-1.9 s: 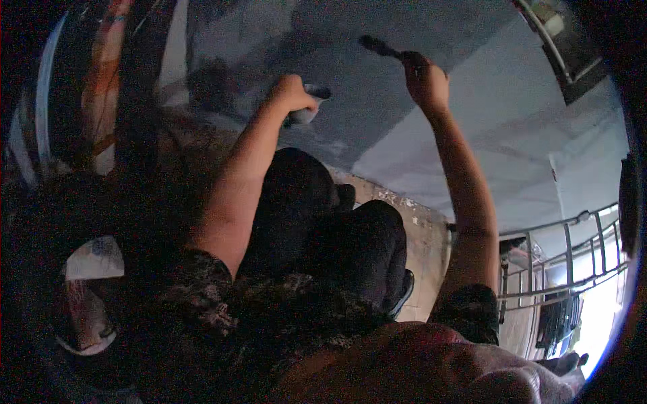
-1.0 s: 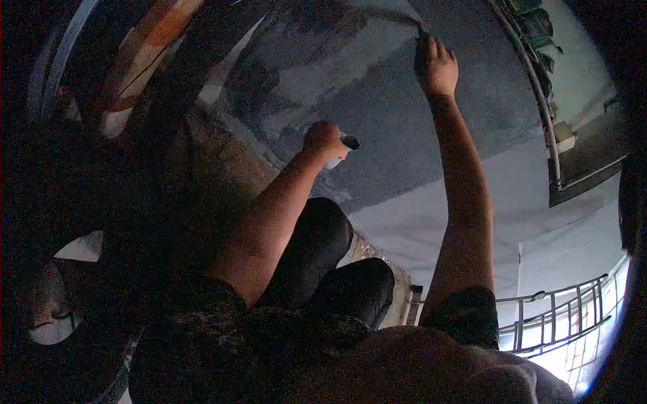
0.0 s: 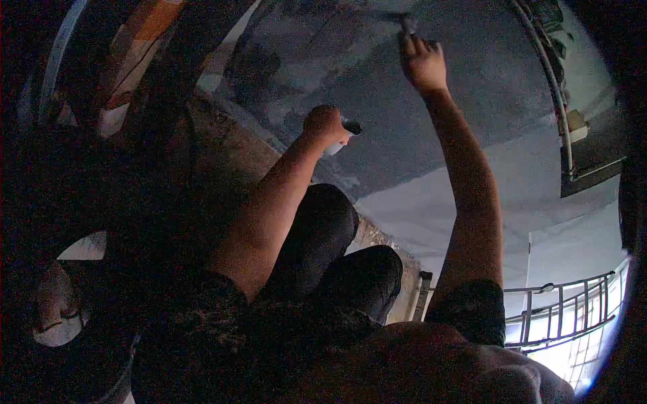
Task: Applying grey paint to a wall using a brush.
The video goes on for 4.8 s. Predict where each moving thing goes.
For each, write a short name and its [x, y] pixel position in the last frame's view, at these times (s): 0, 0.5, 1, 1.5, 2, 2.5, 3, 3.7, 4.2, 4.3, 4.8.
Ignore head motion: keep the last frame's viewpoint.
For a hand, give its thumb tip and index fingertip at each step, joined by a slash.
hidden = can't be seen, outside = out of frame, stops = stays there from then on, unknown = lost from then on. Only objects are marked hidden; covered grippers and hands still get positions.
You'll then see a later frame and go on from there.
paintbrush: [407, 30] [391, 43] [384, 45] [380, 51] [369, 57] [368, 59] [368, 65] [372, 58] [372, 60] [360, 66] [361, 70]
small paint cup: [343, 135] [336, 135] [336, 132] [336, 134] [332, 135] [326, 134] [315, 133] [317, 131] [315, 131] stops
left hand: [343, 140]/[333, 122] [337, 140]/[329, 121] [337, 139]/[327, 120] [335, 141]/[327, 123] [331, 142]/[322, 124] [326, 139]/[317, 124] [313, 137]/[304, 123] stops
right hand: [407, 49]/[408, 34] [391, 62]/[390, 49] [387, 63]/[386, 50] [384, 71]/[381, 58] [373, 76]/[370, 61] [368, 81]/[365, 65] [367, 86]/[363, 69] [377, 72]/[377, 62] [372, 78]/[376, 66] [360, 87]/[362, 74] [360, 86]/[362, 76]

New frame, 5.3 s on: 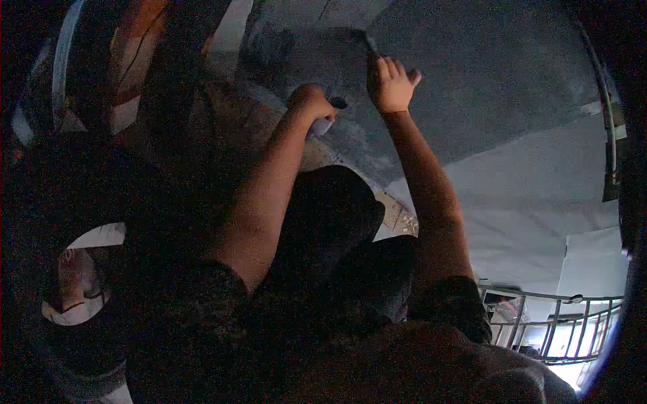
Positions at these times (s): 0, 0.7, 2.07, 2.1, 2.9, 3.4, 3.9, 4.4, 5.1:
paintbrush: [373, 49] [370, 119] [346, 121] [347, 122] [348, 120] [341, 115] [351, 118] [332, 113] [331, 106]
small paint cup: [328, 115] [313, 111] [321, 110] [321, 110] [321, 106] [322, 106] [320, 105] [321, 101] [318, 97]
left hand: [328, 115]/[318, 99] [315, 121]/[304, 106] [313, 120]/[319, 97] [313, 119]/[319, 96] [313, 115]/[323, 93] [314, 113]/[324, 92] [314, 114]/[317, 92] [315, 112]/[316, 89] [317, 108]/[313, 85]
right hand: [376, 72]/[375, 54] [383, 125]/[381, 122] [351, 125]/[354, 120] [352, 125]/[355, 120] [354, 122]/[357, 119] [343, 121]/[349, 118] [365, 120]/[366, 122] [354, 121]/[348, 123] [345, 120]/[338, 118]

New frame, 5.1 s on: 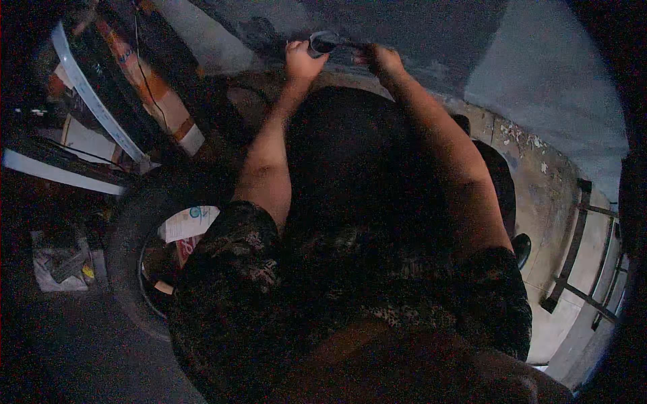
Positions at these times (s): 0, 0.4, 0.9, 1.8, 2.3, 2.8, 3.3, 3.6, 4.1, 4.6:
paintbrush: [342, 44] [346, 44] [359, 47] [348, 48] [344, 46] [345, 44] [353, 42] [353, 40] [366, 14] [372, 19]
small paint cup: [320, 44] [322, 43] [336, 46] [323, 50] [319, 50] [319, 47] [324, 44] [325, 44] [312, 32] [316, 38]
left hand: [326, 54]/[309, 39] [326, 52]/[309, 41] [343, 57]/[326, 41] [331, 61]/[313, 47] [327, 61]/[308, 46] [325, 60]/[306, 47] [330, 56]/[311, 40] [331, 55]/[311, 41] [315, 42]/[295, 29] [327, 46]/[309, 39]
right hand: [363, 48]/[359, 50] [365, 47]/[361, 45] [376, 49]/[373, 49] [367, 49]/[363, 52] [366, 45]/[362, 49] [367, 40]/[363, 45] [371, 41]/[368, 45] [373, 37]/[367, 42] [398, 21]/[388, 25] [402, 24]/[394, 28]

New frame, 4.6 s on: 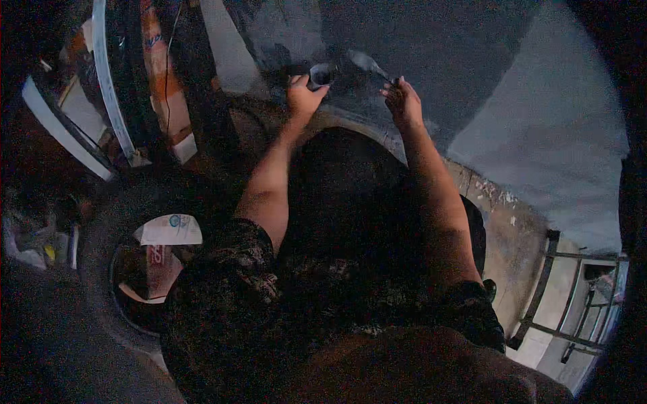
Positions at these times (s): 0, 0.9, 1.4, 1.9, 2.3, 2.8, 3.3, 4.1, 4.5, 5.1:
paintbrush: [375, 69] outside outside outside outside outside outside outside outside outside
left hand: [328, 87]/[312, 77] [333, 87]/[320, 83] [329, 88]/[319, 86] [337, 83]/[325, 81] [332, 81]/[318, 81] [328, 80]/[316, 80] [328, 78]/[312, 74] [318, 83]/[311, 86] stops
right hand: [401, 77]/[392, 80] outside outside outside outside outside outside outside outside outside

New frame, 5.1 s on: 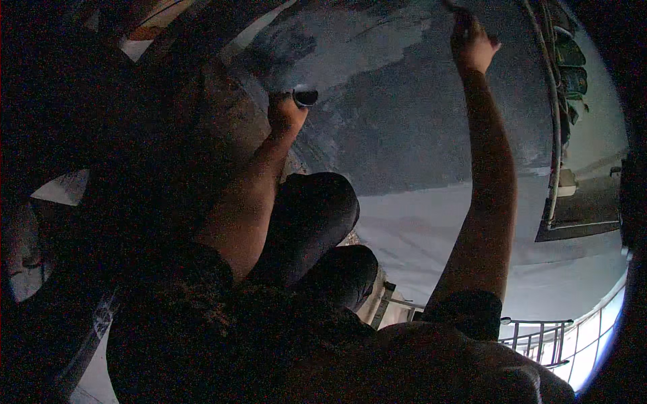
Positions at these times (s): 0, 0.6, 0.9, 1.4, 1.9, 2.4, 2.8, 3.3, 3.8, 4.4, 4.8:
paintbrush: [453, 9] [465, 2] outside outside [434, 2] [421, 16] [437, 15] [425, 28] [424, 44] [413, 55] [404, 73]
right hand: [459, 25]/[460, 13] [468, 8]/[470, 5] [475, 3]/outside [452, 6]/outside [439, 17]/[440, 2] [438, 39]/[439, 25] [444, 37]/[447, 23] [441, 52]/[442, 38] [436, 67]/[438, 56] [424, 79]/[426, 67] [408, 92]/[411, 81]

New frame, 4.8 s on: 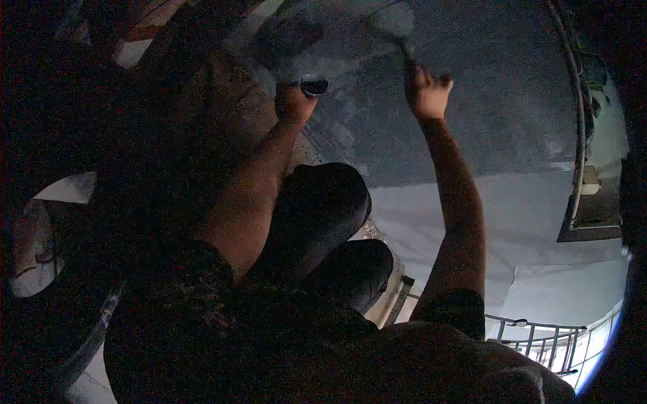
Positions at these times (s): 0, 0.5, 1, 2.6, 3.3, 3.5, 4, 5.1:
paintbrush: [407, 56] [397, 64] [366, 57] [380, 49] [372, 54] [397, 31] [383, 34] [360, 74]
small paint cup: [312, 86] [311, 86] [296, 87] [301, 89] [304, 90] [296, 86] stops
left hand: [314, 92]/[303, 81] [309, 94]/[299, 79] [299, 98]/[287, 88] [303, 97]/[291, 88] [307, 95]/[298, 87] [301, 93]/[290, 86] stops
right hand: [414, 75]/[416, 64] [398, 88]/[401, 73] [370, 80]/[369, 64] [380, 71]/[378, 55] [380, 74]/[375, 59] [396, 50]/[397, 34] [383, 62]/[385, 46] [352, 98]/[355, 83]

